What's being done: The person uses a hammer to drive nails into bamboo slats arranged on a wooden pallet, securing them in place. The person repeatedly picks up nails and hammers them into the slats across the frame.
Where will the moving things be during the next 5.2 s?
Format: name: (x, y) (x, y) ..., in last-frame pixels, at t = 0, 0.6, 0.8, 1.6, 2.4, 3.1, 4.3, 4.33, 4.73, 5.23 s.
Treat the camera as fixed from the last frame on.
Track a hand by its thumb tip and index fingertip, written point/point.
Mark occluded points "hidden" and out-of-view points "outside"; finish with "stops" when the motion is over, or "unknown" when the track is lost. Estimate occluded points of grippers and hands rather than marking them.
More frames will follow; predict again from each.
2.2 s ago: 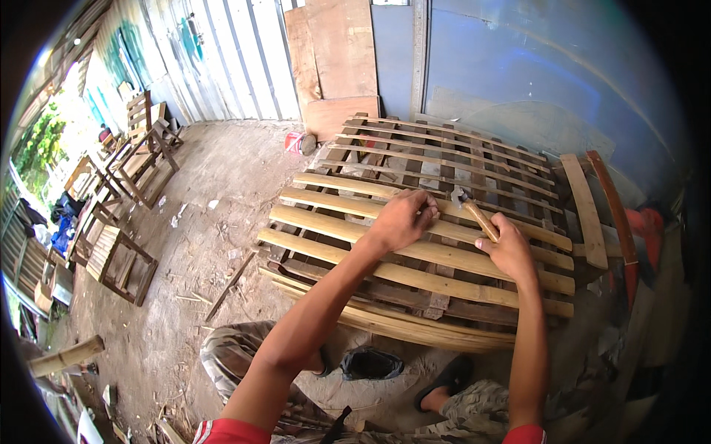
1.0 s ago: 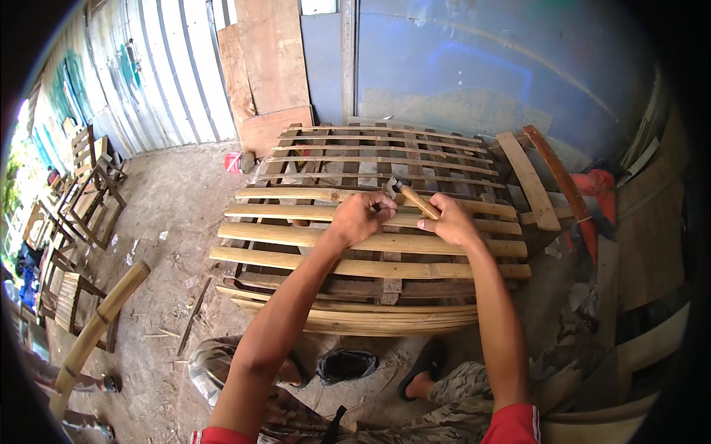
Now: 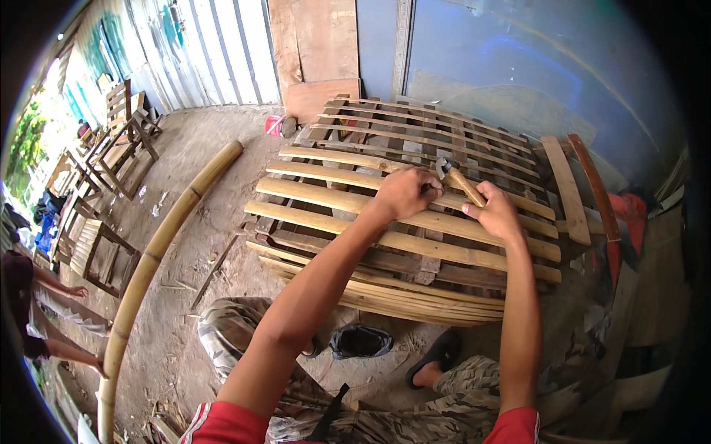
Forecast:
claw hammer with wooden handle: (464, 185) (480, 173) (472, 180) (474, 189) (479, 189) (470, 200) (479, 188) (476, 186) stops
right hand: (462, 207)/(472, 195) (471, 195)/(480, 194) (464, 199)/(474, 200) (465, 202)/(474, 208) (468, 207)/(481, 210) (467, 211)/(480, 216) (469, 203)/(484, 202) (469, 201)/(484, 199) (461, 198)/(475, 201) (462, 201)/(474, 204)

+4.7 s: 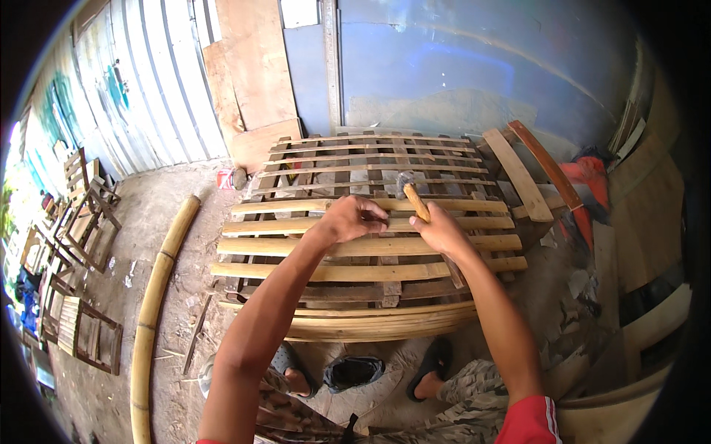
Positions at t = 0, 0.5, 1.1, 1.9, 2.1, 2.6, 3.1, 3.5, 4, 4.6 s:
claw hammer with wooden handle: (418, 204) (420, 206) (425, 202) (423, 203) (416, 220) (417, 215) (418, 196) (408, 203) (419, 199) (414, 218)
small metal nail: (387, 222) (388, 219) (389, 222) (389, 222) (390, 223) (390, 222) (379, 211) (369, 185) hidden hidden
left hand: (384, 230)/(384, 219) (390, 224)/(391, 218) (389, 224)/(388, 219) (387, 226)/(384, 218) (387, 226)/(385, 219) (389, 227)/(385, 219) (376, 215)/(376, 210) (363, 192)/(362, 187) (364, 192)/(352, 193) (370, 191)/(355, 204)
right hand: (410, 218)/(425, 216) (412, 220)/(424, 220) (417, 215)/(428, 217) (417, 220)/(430, 222) (413, 233)/(428, 233) (412, 231)/(429, 232) (410, 215)/(427, 211) (401, 227)/(419, 215) (409, 213)/(429, 214) (415, 231)/(423, 228)

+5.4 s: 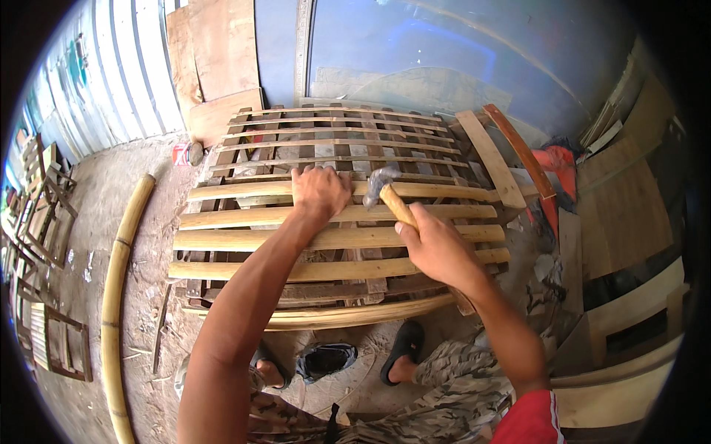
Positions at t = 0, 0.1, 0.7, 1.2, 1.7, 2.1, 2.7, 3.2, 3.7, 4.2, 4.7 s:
claw hammer with wooden handle: (399, 209) (410, 186) (399, 202) (413, 185) (400, 209) (414, 178) (401, 195) (403, 194) (401, 205) (420, 171) (406, 177)
right hand: (400, 224)/(411, 220) (410, 204)/(420, 204) (401, 217)/(411, 215) (406, 206)/(419, 209) (401, 227)/(413, 225) (410, 199)/(422, 201) (402, 210)/(416, 215) (398, 213)/(412, 217) (403, 223)/(417, 223) (406, 198)/(422, 198) (403, 197)/(417, 203)

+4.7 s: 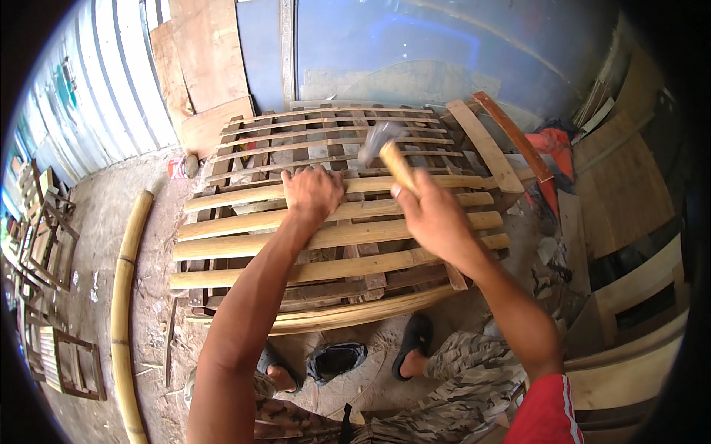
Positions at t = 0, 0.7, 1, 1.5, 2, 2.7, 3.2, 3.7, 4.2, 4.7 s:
claw hammer with wooden handle: (399, 169) (410, 155) (403, 198) (396, 196) (421, 155) (389, 202) (413, 157) (400, 209) (419, 218) (426, 182)
right hand: (397, 189)/(412, 194) (404, 173)/(418, 176) (403, 214)/(417, 214) (396, 211)/(410, 209) (401, 181)/(416, 186) (393, 219)/(409, 214) (403, 175)/(417, 178) (401, 225)/(407, 213) (420, 249)/(416, 243) (422, 228)/(426, 229)

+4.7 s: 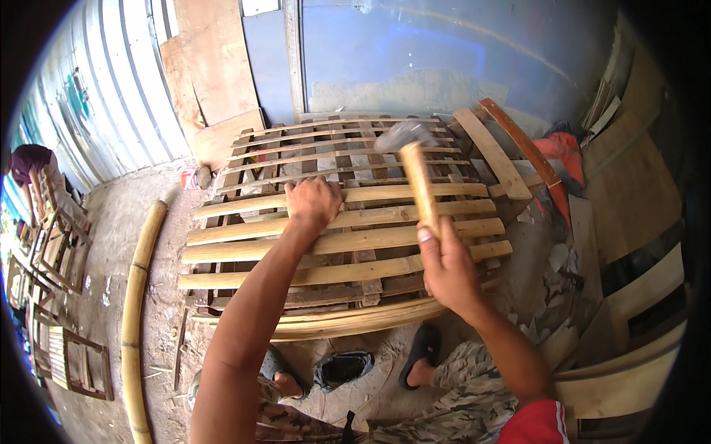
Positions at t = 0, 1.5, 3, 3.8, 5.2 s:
claw hammer with wooden handle: (421, 190) (387, 216) (396, 219) (390, 220) (427, 234)
left hand: (335, 183)/(321, 196) (336, 183)/(322, 193) (336, 181)/(322, 191) (333, 185)/(319, 194) (351, 194)/(336, 197)
right hand: (418, 234)/(423, 236) (400, 247)/(414, 250) (408, 251)/(424, 259) (400, 251)/(416, 259) (426, 266)/(424, 279)

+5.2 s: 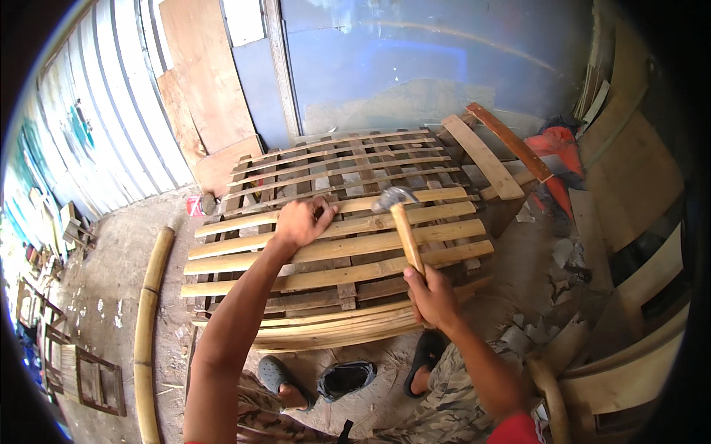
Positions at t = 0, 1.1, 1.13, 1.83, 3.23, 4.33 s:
claw hammer with wooden handle: (407, 240) (403, 247) (400, 247) (363, 240) (390, 310) (387, 314)
left hand: (335, 209)/(324, 214) (337, 230)/(317, 235) (335, 230)/(317, 234) (303, 245)/(292, 223) (345, 369)/(343, 366) (345, 384)/(342, 378)
right hand: (407, 271)/(408, 283) (400, 284)/(406, 298) (398, 283)/(406, 294) (375, 260)/(390, 264) (379, 339)/(387, 333) (371, 341)/(378, 340)

